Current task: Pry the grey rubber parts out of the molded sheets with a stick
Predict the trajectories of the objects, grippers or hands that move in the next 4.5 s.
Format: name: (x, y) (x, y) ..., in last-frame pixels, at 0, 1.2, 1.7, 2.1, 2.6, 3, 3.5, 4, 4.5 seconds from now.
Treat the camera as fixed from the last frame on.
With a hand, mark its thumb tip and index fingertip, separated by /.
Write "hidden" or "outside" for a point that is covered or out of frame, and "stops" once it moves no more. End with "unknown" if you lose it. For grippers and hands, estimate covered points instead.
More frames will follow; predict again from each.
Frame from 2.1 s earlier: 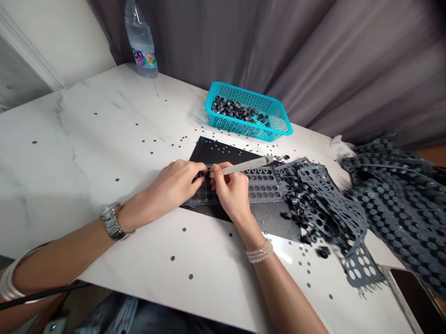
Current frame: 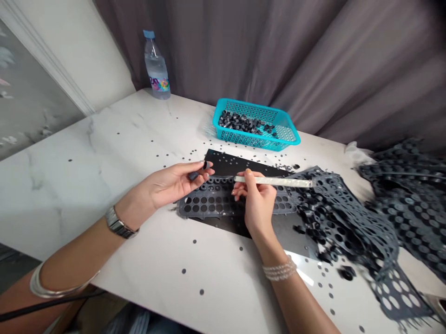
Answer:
pale flat prying stick: (272, 181) (276, 182) (247, 175) (242, 178) (237, 180) (253, 178) (268, 173) (242, 177) (236, 177)
left hand: (201, 166)/(206, 163) (260, 82)/(252, 85) (205, 187)/(210, 186) (202, 188)/(204, 193) (206, 188)/(209, 196) (195, 164)/(197, 164) (191, 167)/(198, 163) (195, 177)/(197, 180) (195, 188)/(199, 190)
right hand: (248, 169)/(241, 176) (251, 169)/(243, 178) (221, 175)/(217, 188) (215, 177)/(212, 190) (212, 179)/(208, 188) (226, 171)/(221, 180) (241, 158)/(235, 165) (211, 175)/(209, 188) (208, 178)/(204, 191)

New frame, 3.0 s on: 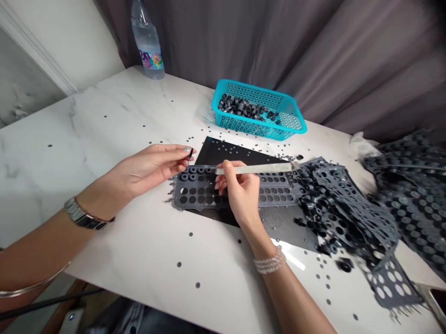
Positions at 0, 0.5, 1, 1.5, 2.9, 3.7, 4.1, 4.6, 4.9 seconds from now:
pale flat prying stick: (255, 169) (273, 163) (243, 168) (236, 168) (244, 168) stops
small grey rubber part: (190, 152) (192, 154) hidden hidden (164, 166) (168, 163) (170, 162) (167, 158) (166, 158)
small grey rubber part: hidden hidden hidden hidden (186, 154) (183, 152) (177, 147) (172, 161) (173, 163)
left hand: (191, 152)/(194, 153) (187, 156)/(194, 151) (191, 167)/(194, 171) (191, 179)/(195, 180) (187, 155)/(187, 158) (186, 150)/(187, 152) (177, 145)/(178, 147) (171, 148)/(189, 144) (171, 149)/(191, 142)
right hand: (226, 161)/(219, 170) (243, 146)/(236, 154) (209, 165)/(206, 179) (205, 168)/(201, 182) (211, 162)/(207, 175) stops

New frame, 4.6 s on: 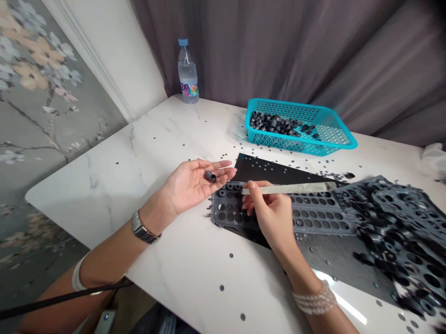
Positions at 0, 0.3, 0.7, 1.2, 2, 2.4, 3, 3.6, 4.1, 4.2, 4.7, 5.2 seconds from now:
pale flat prying stick: (287, 188) (290, 189) (295, 182) (270, 185) (260, 189) (283, 187) (332, 188) (407, 203) outside outside (367, 206) (354, 207)
grey molded rubber sheet: (280, 210) (280, 210) (280, 210) (280, 210) (280, 210) (280, 210) (280, 210) (280, 210) (270, 214) (267, 215) (256, 219) (267, 222)
left hand: (212, 166)/(227, 162) (213, 168)/(229, 160) (214, 181)/(218, 187) (220, 195)/(225, 194) (220, 193)/(221, 200) (210, 163)/(204, 164) (210, 160)/(220, 159) (325, 88)/(302, 85) unknown
right hand: (249, 182)/(244, 193) (251, 180)/(246, 192) (256, 175)/(249, 185) (237, 183)/(232, 196) (231, 186)/(227, 195) (245, 179)/(239, 189) (291, 170)/(281, 176) (373, 168)/(341, 173) outside outside (333, 194)/(316, 204) (318, 198)/(305, 211)

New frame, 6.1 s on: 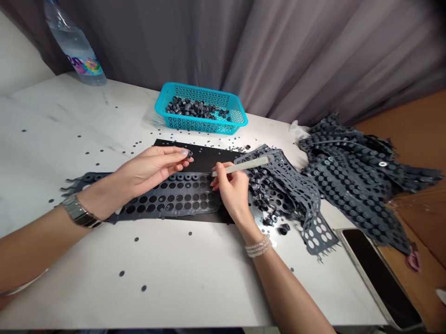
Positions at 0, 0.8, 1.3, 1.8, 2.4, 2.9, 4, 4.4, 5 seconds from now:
pale flat prying stick: (241, 166) (252, 166) (244, 165) (236, 165) (230, 166) (228, 166) (244, 173) (205, 192) (249, 175)
small grey rubber part: (189, 154) (178, 171) (176, 173) hidden hidden hidden hidden hidden hidden
left hand: (188, 155)/(191, 155) (184, 159)/(191, 159) (182, 155)/(197, 160) (189, 167)/(195, 166) (195, 177)/(197, 175) (196, 178)/(197, 182) (194, 179)/(195, 168) stops
right hand: (218, 162)/(213, 176) (229, 159)/(220, 169) (217, 159)/(212, 169) (210, 163)/(206, 175) (205, 167)/(203, 180) (203, 168)/(202, 178) (219, 163)/(212, 162) (201, 177)/(212, 182) (236, 160)/(248, 170)

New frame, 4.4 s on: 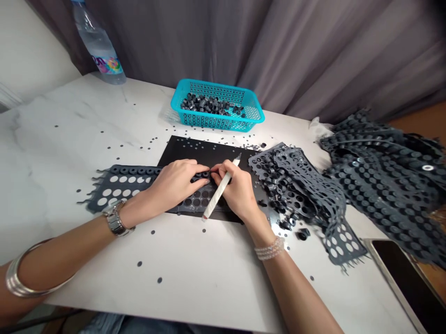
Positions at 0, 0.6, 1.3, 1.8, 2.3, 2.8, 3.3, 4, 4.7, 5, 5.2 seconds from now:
pale flat prying stick: (220, 190) (266, 174) (275, 183) (278, 251) outside (390, 227) (287, 171) (260, 158) (249, 161) (253, 156) (270, 156)
small grey rubber part: hidden hidden (202, 180) (197, 173) hidden hidden hidden hidden hidden hidden hidden
small grey rubber part: hidden hidden hidden hidden hidden hidden hidden hidden hidden (217, 162) (210, 155)
left hand: (207, 178)/(208, 171) (209, 178)/(210, 168) (220, 165)/(223, 168) (212, 162)/(217, 158) (191, 147)/(196, 142) (185, 150)/(193, 142) unknown
right hand: (215, 174)/(227, 181) (252, 158)/(265, 169) (230, 163)/(249, 173) (261, 194)/(270, 215) (251, 265)/(253, 302) (379, 168)/(329, 168) (254, 139)/(250, 142) (229, 159)/(231, 172) (222, 164)/(223, 176) (223, 162)/(225, 174) (236, 154)/(231, 167)

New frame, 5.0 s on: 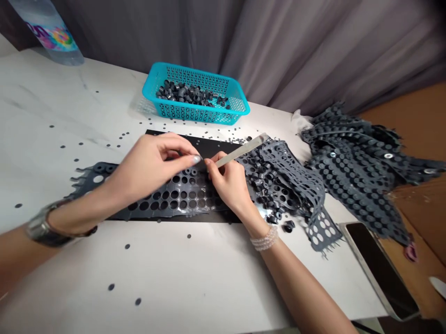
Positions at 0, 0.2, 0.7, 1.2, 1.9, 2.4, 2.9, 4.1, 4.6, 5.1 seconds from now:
pale flat prying stick: (239, 151) (257, 151) (263, 155) (256, 156) (239, 156) (235, 159) (245, 155) (234, 157) stops
small grey rubber part: (201, 160) (192, 152) (194, 159) (176, 171) hidden hidden hidden hidden hidden hidden
left hand: (200, 160)/(200, 161) (190, 152)/(193, 151) (192, 158)/(201, 154) (184, 146)/(188, 152) (196, 175)/(201, 171) (196, 174)/(199, 175) (179, 151)/(181, 154) (195, 174)/(199, 168) (195, 172)/(194, 176) (193, 173)/(194, 174)
right hand: (207, 159)/(211, 172) (221, 149)/(216, 164) (229, 151)/(223, 155) (221, 154)/(217, 158) (209, 163)/(206, 175) (207, 165)/(204, 178) (216, 160)/(210, 168) (207, 161)/(203, 173) stops

